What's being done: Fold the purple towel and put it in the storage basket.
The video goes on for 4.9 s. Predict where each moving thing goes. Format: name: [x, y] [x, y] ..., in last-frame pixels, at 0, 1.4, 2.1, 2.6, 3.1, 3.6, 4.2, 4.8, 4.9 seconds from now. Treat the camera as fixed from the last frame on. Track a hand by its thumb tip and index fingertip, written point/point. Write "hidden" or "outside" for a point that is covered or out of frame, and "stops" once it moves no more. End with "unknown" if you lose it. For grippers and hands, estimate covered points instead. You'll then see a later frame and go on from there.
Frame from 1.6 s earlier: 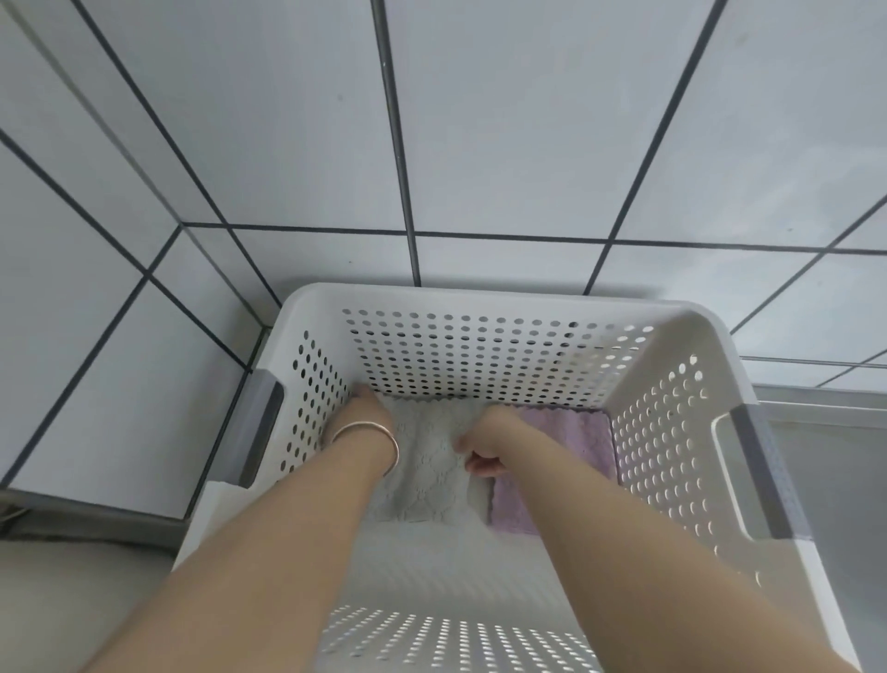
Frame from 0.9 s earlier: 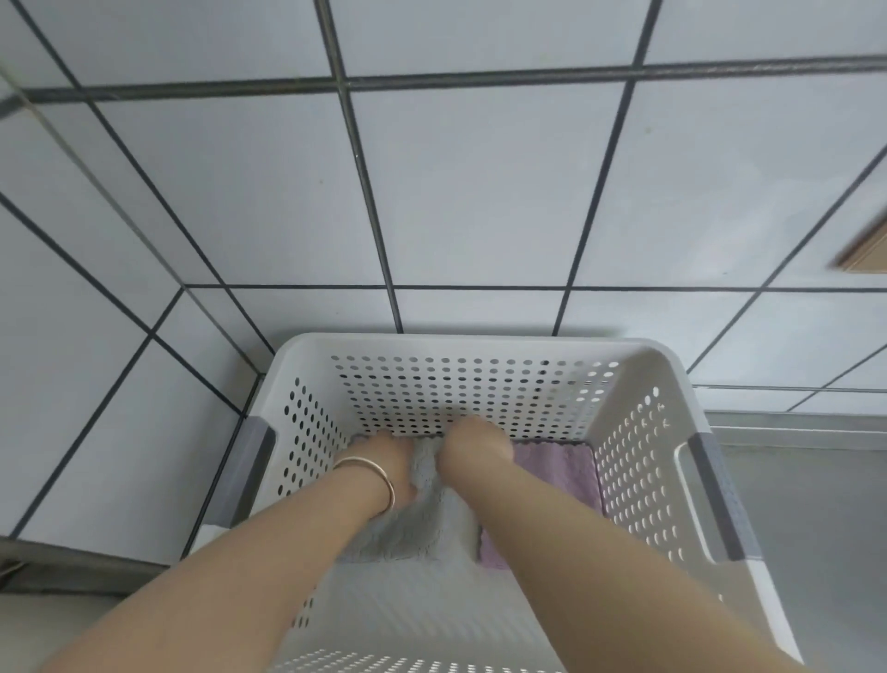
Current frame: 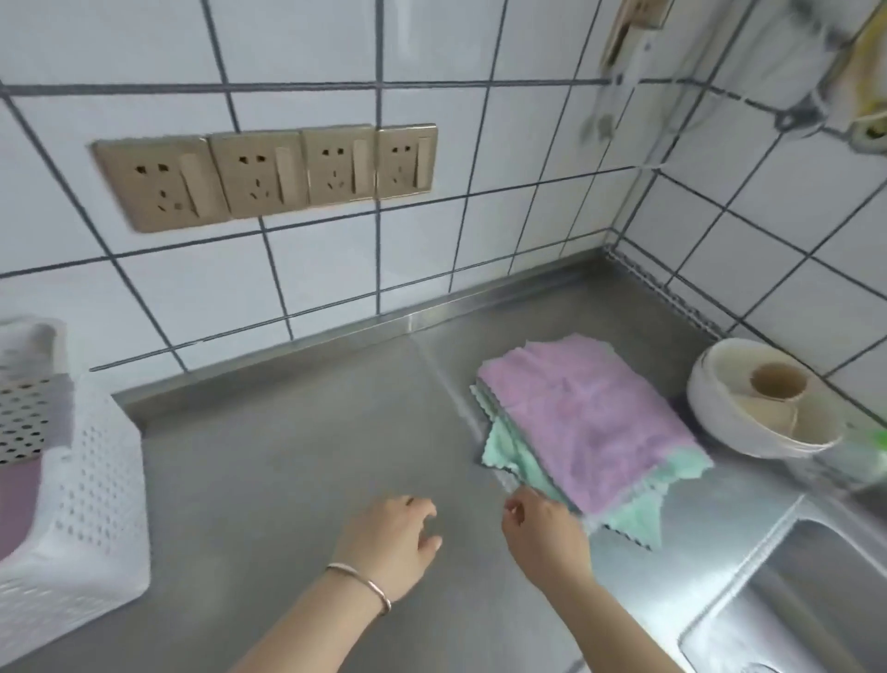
purple and grey two-sided towel: [585, 416] [624, 480] [320, 497] [351, 576] [367, 644] [360, 628] [352, 601] stops
left hand: [442, 525]/[442, 502] [476, 464]/[475, 468] [167, 645]/[216, 599] outside outside outside [203, 620]/[209, 627] [200, 608]/[210, 623] [197, 610]/[207, 628]
right hand: [513, 502]/[508, 497] [654, 397]/[676, 430] [474, 472]/[465, 484] [501, 598]/[482, 601] [508, 638]/[539, 660] [457, 541]/[465, 552] [431, 496]/[432, 507] [422, 490]/[431, 495] [420, 490]/[431, 495]

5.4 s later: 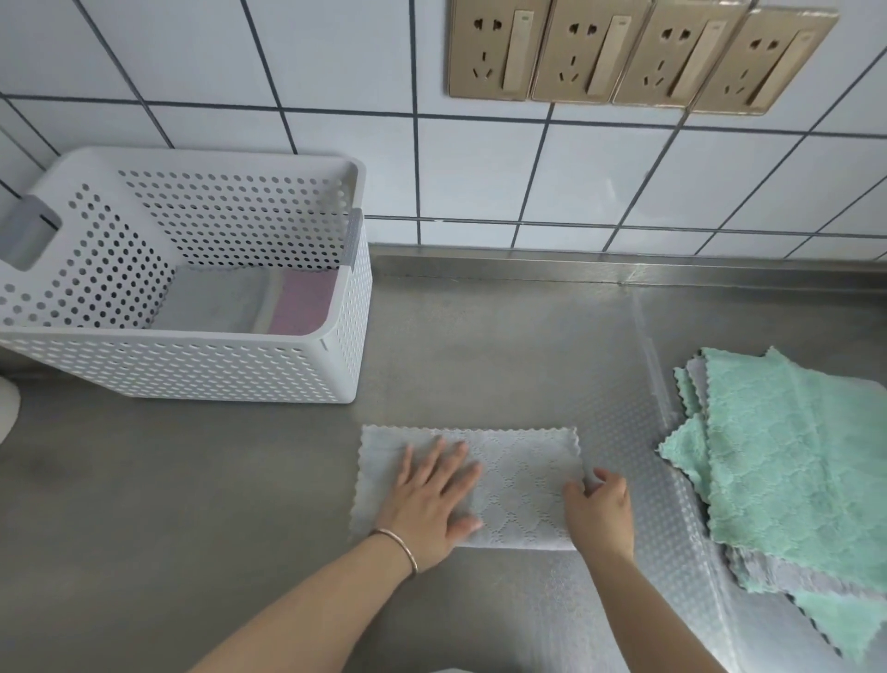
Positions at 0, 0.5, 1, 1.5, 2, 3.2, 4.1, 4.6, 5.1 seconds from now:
purple and grey two-sided towel: [488, 488] [501, 487] [450, 460] [416, 485] [414, 482] [415, 483] [418, 497] [428, 500] [400, 418]
left hand: [472, 524]/[464, 475] [495, 494]/[496, 453] [449, 435]/[437, 454] [377, 459]/[373, 458] [366, 453]/[381, 443] [411, 502]/[402, 453] [365, 502]/[358, 474] [376, 494]/[374, 497] [321, 420]/[321, 418]
right hand: [571, 486]/[597, 473] [568, 498]/[573, 477] [460, 505]/[439, 493] [455, 554]/[437, 478] [456, 555]/[432, 477] [427, 490]/[439, 453] [460, 499]/[469, 496] [462, 497]/[480, 515] [451, 419]/[450, 425]

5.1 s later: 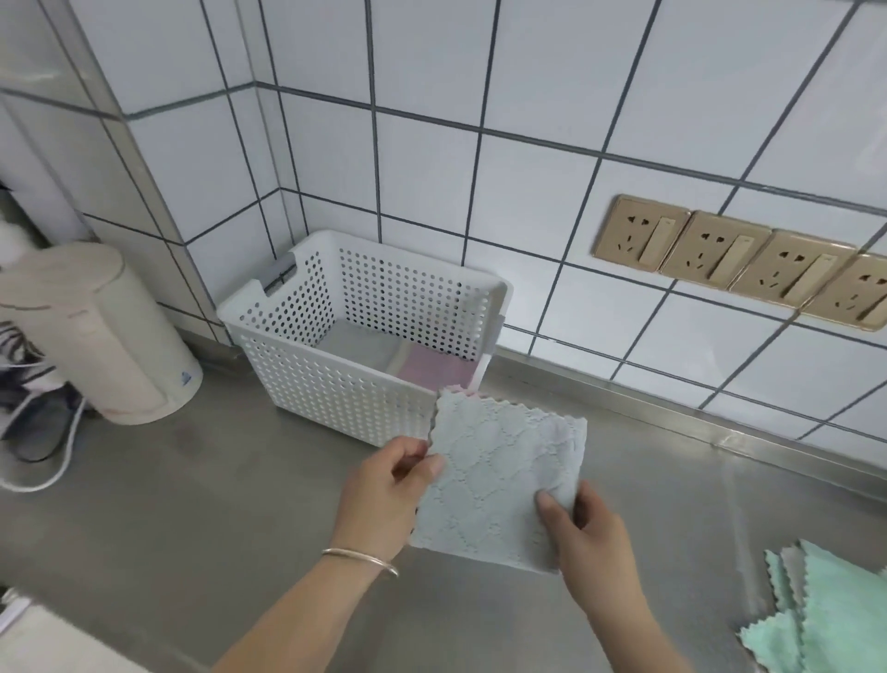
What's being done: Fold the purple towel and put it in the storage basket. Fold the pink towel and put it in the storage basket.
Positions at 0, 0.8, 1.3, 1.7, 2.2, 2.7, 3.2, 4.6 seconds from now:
purple and grey two-sided towel: [499, 479] [363, 303] [352, 344] [361, 352] [361, 354] [356, 353] [357, 358] hidden
left hand: [437, 459]/[438, 457] [318, 285]/[341, 295] [322, 318]/[329, 319] [335, 326]/[337, 319] [326, 372]/[357, 332] [333, 367]/[365, 328] [331, 370]/[364, 329] outside
right hand: [539, 494]/[538, 499] [396, 323]/[393, 332] [373, 348]/[385, 357] [371, 358]/[375, 363] [379, 351]/[383, 359] [342, 380]/[376, 355] [354, 366]/[366, 327] outside

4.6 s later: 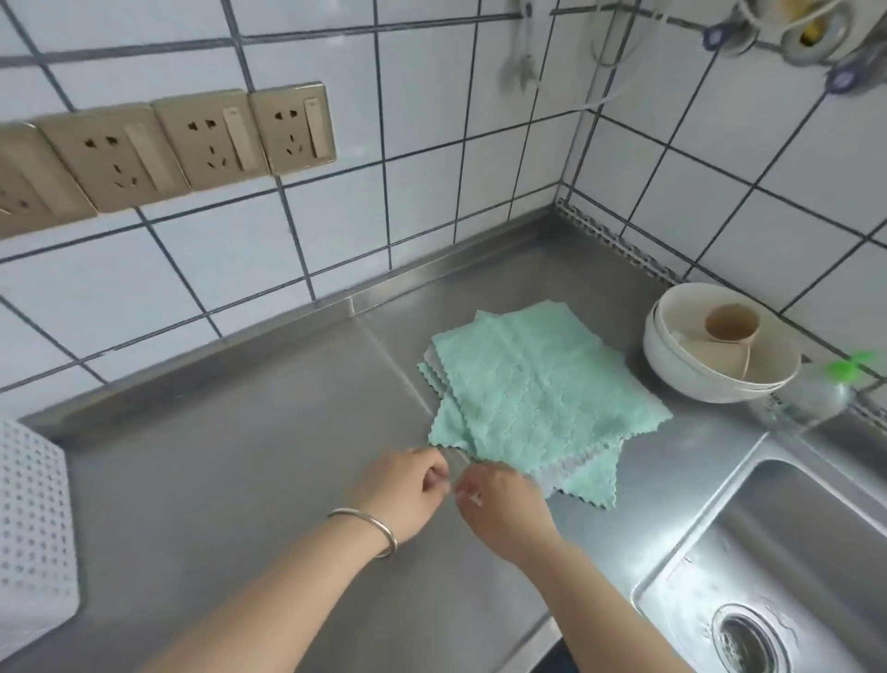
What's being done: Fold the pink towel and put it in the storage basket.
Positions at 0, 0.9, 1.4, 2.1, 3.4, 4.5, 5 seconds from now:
pink and green two-sided towel: [543, 382] [579, 352] [481, 376] [141, 419] [262, 626] [264, 557] [259, 558]
left hand: [444, 477]/[447, 473] [510, 425]/[509, 435] [354, 356]/[344, 346] outside outside [150, 602]/[160, 607] [141, 591]/[141, 601]
right hand: [462, 485]/[455, 475] [543, 428]/[542, 429] [558, 341]/[548, 341] [317, 285]/[327, 299] [421, 554]/[433, 554] [363, 459]/[368, 469] [366, 454]/[369, 439]

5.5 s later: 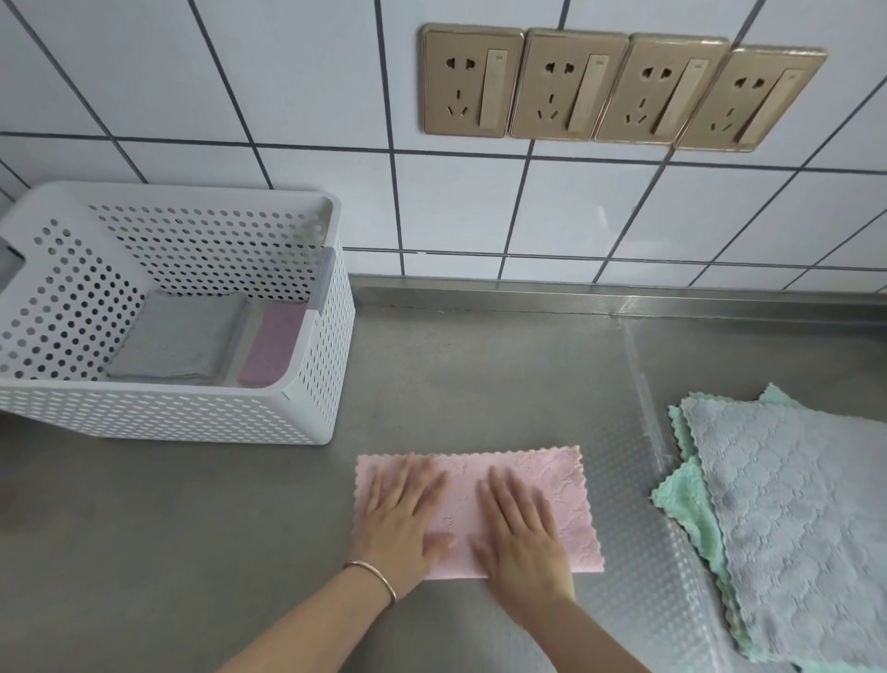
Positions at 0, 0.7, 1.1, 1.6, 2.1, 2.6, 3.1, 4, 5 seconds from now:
pink and green two-sided towel: [468, 513] [493, 521] [499, 518] [434, 514] [410, 520] [407, 522] [418, 518] [414, 522] [233, 321]
left hand: [446, 548]/[439, 487] [485, 566]/[486, 476] [512, 517]/[503, 466] [412, 474]/[403, 496] [370, 489]/[376, 476] [363, 493]/[359, 475] [406, 539]/[401, 479] [361, 533]/[360, 534] [82, 271]/[136, 308]
right hand: [483, 522]/[491, 489] [578, 523]/[594, 508] [569, 534]/[564, 507] [456, 579]/[444, 508] [462, 608]/[442, 513] [438, 586]/[430, 529] [438, 532]/[445, 474] [457, 535]/[469, 526] [308, 276]/[284, 313]

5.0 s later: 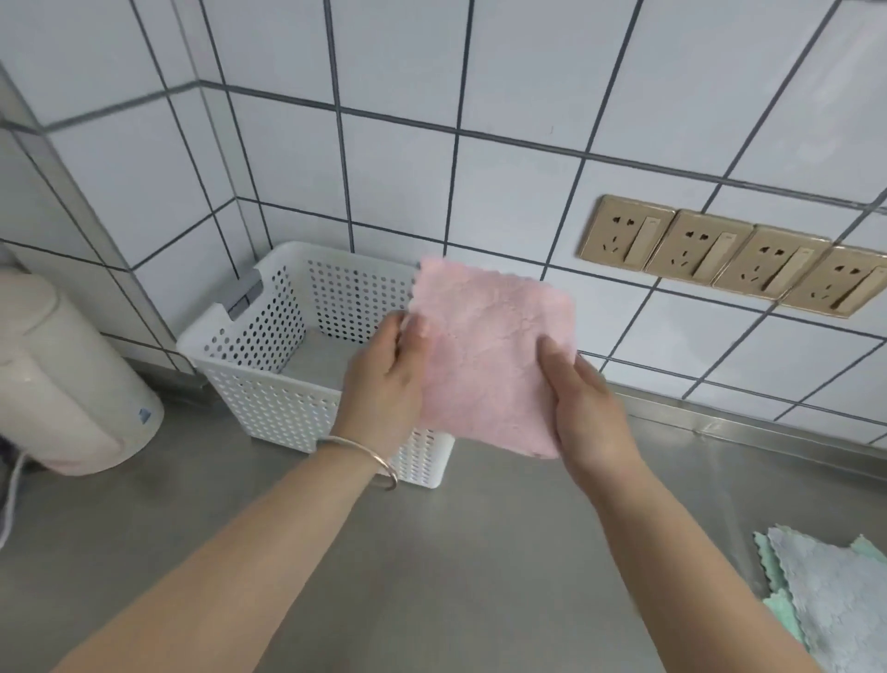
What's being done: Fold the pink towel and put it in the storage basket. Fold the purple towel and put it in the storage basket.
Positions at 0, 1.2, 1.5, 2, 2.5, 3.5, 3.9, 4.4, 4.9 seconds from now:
pink and green two-sided towel: [488, 357] [410, 391] [405, 393] [411, 394] [401, 392] hidden hidden hidden hidden
grey quilted towel: [838, 599] [838, 599] [838, 599] [838, 599] [838, 599] [838, 599] [838, 599] outside outside
left hand: [420, 309]/[432, 336] [390, 376]/[381, 379] [378, 377]/[376, 378] [399, 423]/[421, 365] [393, 390]/[409, 359] [737, 632]/[737, 628] outside outside outside
right hand: [540, 338]/[513, 358] [446, 370]/[457, 347] [424, 378]/[438, 371] [411, 390]/[445, 367] [394, 380]/[404, 370] [785, 661]/[772, 652] outside outside outside

